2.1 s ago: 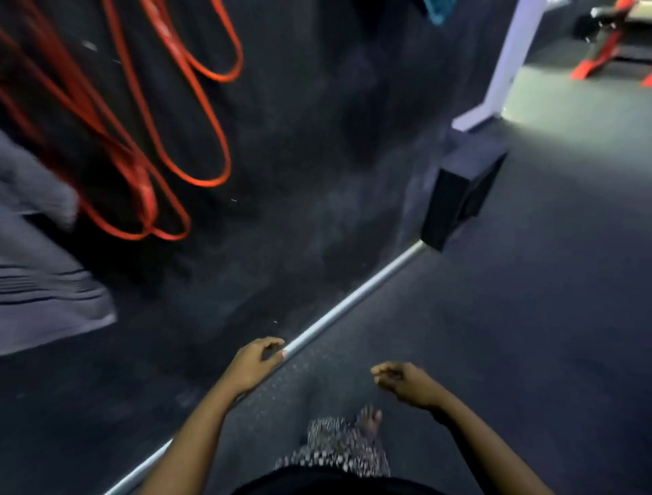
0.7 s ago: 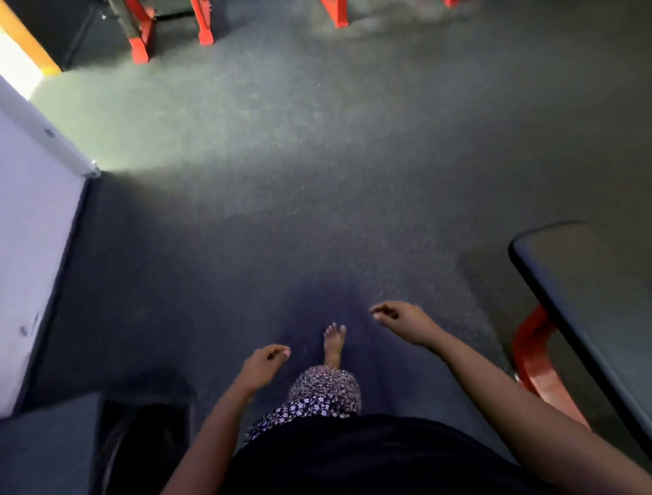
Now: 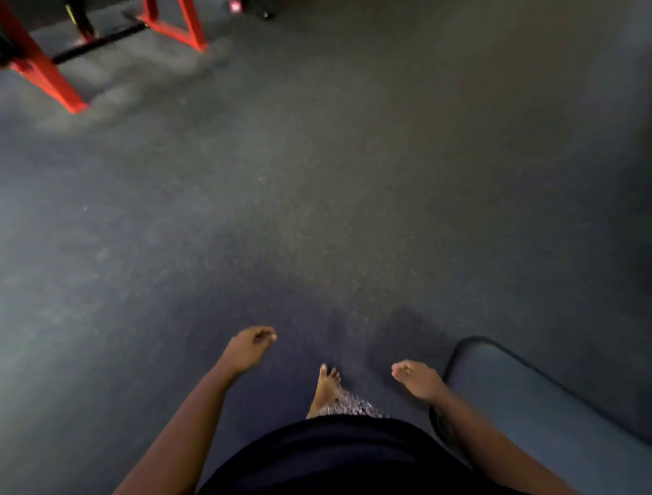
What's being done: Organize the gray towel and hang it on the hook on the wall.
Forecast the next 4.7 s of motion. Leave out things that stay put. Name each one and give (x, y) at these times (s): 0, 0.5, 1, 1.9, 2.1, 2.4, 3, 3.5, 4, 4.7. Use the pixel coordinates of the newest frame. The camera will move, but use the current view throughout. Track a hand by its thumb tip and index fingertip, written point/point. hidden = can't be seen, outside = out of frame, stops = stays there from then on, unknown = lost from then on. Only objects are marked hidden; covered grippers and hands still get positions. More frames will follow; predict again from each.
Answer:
left hand: (275, 334)/(274, 330) (337, 185)/(334, 191) (512, 117)/(508, 124) outside outside outside outside outside outside outside
right hand: (394, 368)/(392, 369) (420, 195)/(418, 197) (547, 202)/(540, 210) outside outside outside outside outside outside outside

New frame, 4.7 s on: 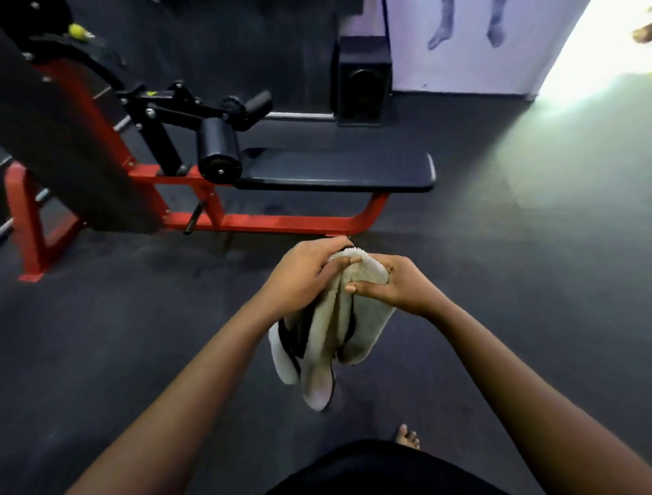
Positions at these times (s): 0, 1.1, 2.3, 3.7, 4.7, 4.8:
light gray towel with black trim: (328, 318) (523, 234) (466, 127) (262, 92) (165, 19) (164, 8)
left hand: (354, 250)/(360, 254) (601, 135)/(594, 147) (438, 109)/(430, 113) (243, 73)/(241, 79) outside outside
right hand: (351, 287)/(356, 280) (606, 178)/(593, 162) (477, 63)/(478, 67) (253, 26)/(254, 28) outside outside

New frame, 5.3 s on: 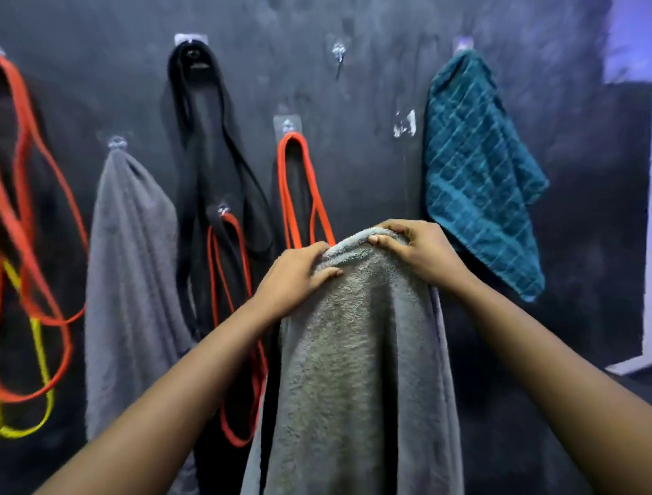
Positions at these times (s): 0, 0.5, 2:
light gray towel with black trim: (357, 373) (411, 231) (362, 169)
left hand: (344, 267)/(335, 255) (354, 148)/(363, 154) (353, 77)/(344, 77)
right hand: (370, 236)/(368, 238) (402, 157)/(390, 143) (359, 85)/(354, 71)

